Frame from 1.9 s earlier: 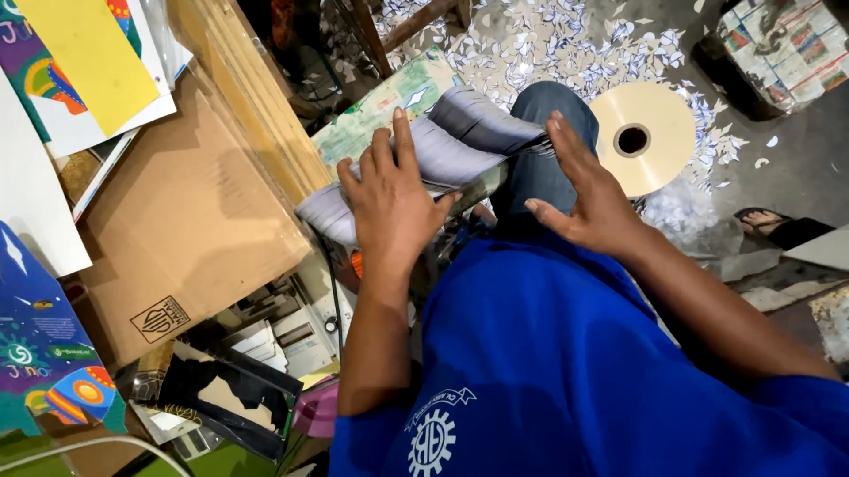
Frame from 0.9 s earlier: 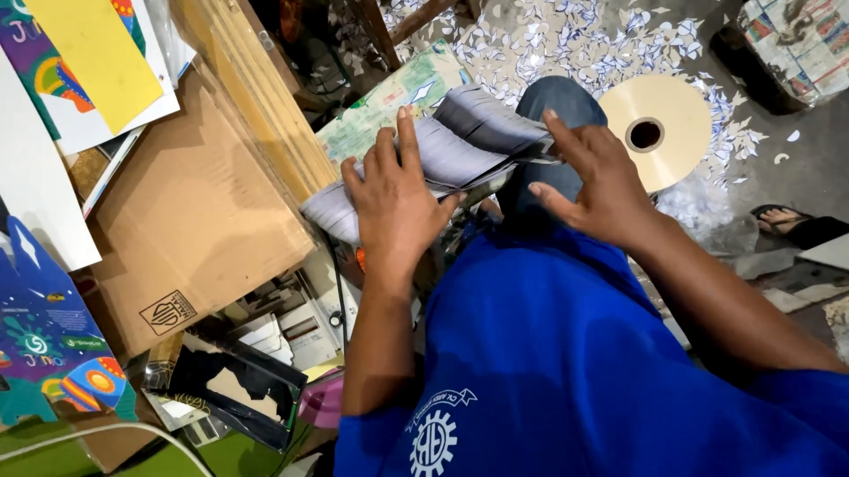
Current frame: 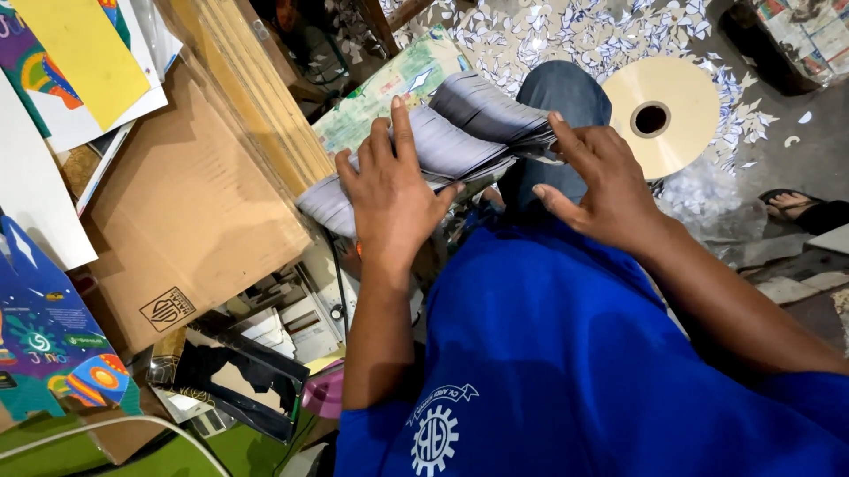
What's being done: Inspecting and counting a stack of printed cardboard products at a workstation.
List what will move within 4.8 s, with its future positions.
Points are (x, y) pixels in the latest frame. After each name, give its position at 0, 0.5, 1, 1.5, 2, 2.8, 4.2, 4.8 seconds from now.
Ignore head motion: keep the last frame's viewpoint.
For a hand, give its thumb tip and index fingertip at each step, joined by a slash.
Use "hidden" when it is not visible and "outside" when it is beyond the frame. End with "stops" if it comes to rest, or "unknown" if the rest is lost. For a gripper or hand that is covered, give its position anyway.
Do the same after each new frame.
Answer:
right hand: (542, 192)/(555, 114) (544, 192)/(554, 122) (537, 187)/(549, 104) (535, 193)/(550, 114) (539, 189)/(546, 125) (525, 196)/(540, 112) (522, 194)/(535, 113) (518, 194)/(532, 107)

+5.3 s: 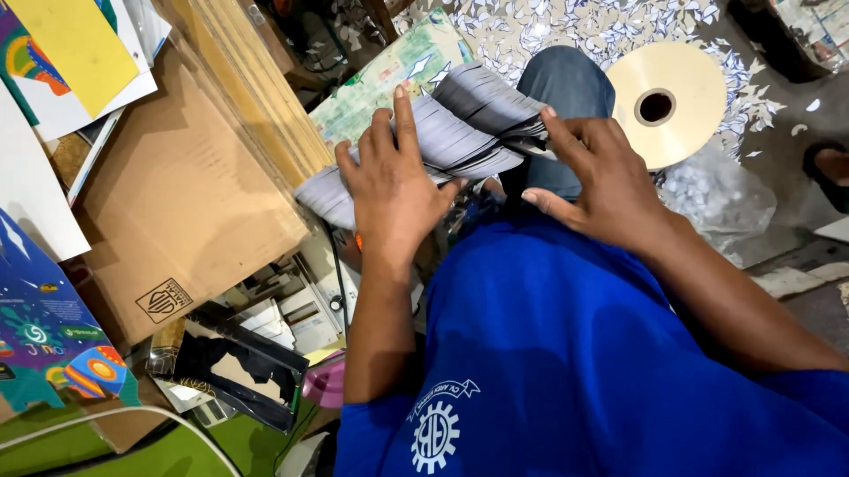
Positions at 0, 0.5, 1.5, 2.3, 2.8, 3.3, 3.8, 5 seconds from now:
right hand: (531, 199)/(546, 110) (540, 190)/(547, 127) (525, 200)/(542, 110) (520, 195)/(538, 103) (521, 203)/(539, 111) (524, 195)/(537, 128) (514, 203)/(530, 111) (517, 209)/(534, 118)

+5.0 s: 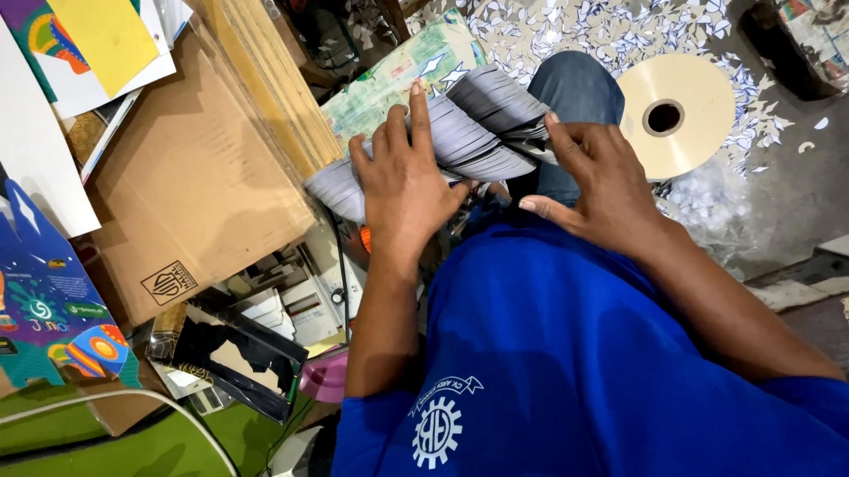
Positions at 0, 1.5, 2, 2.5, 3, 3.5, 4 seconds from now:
stack of grey-white die-cut cardboard sheets: (438, 135) (443, 137) (446, 139) (486, 208) (440, 174) (430, 141) (429, 142)
left hand: (469, 185)/(410, 85) (471, 188)/(415, 84) (472, 192)/(415, 90) (502, 231)/(456, 133) (463, 215)/(412, 122) (457, 196)/(399, 89) (457, 196)/(399, 91)
right hand: (527, 209)/(550, 116) (522, 212)/(549, 113) (522, 216)/(548, 120) (529, 271)/(558, 169) (513, 242)/(543, 138) (505, 227)/(537, 126) (507, 225)/(537, 124)

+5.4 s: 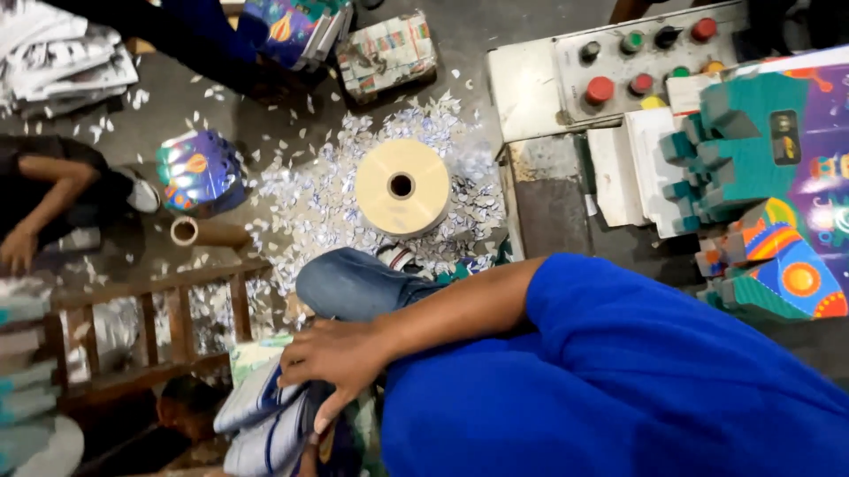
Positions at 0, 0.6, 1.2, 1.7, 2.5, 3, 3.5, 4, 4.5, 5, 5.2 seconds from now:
stack of grey-white die-cut cardboard sheets: (263, 435) outside outside stops
right hand: (326, 431)/(282, 386) (281, 426)/(224, 394) (275, 430)/(215, 400) (264, 430)/(200, 392) (281, 432)/(210, 396) (281, 432)/(213, 401) (275, 445)/(200, 400) (281, 448)/(205, 401) (283, 441)/(206, 403) (282, 437)/(206, 404) (280, 435)/(215, 403)

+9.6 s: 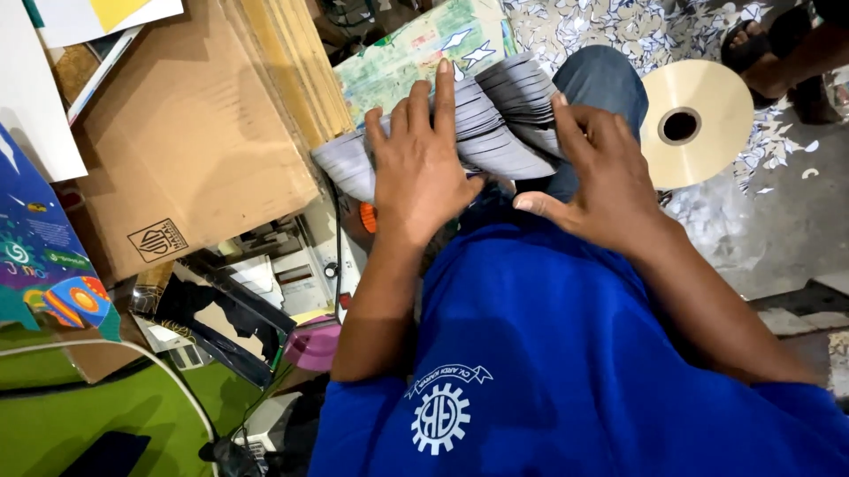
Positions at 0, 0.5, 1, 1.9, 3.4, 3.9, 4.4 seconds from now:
right hand: (517, 208)/(557, 99) (519, 210)/(558, 103) (523, 194)/(561, 90) (517, 210)/(553, 101) (512, 213)/(547, 89) stops

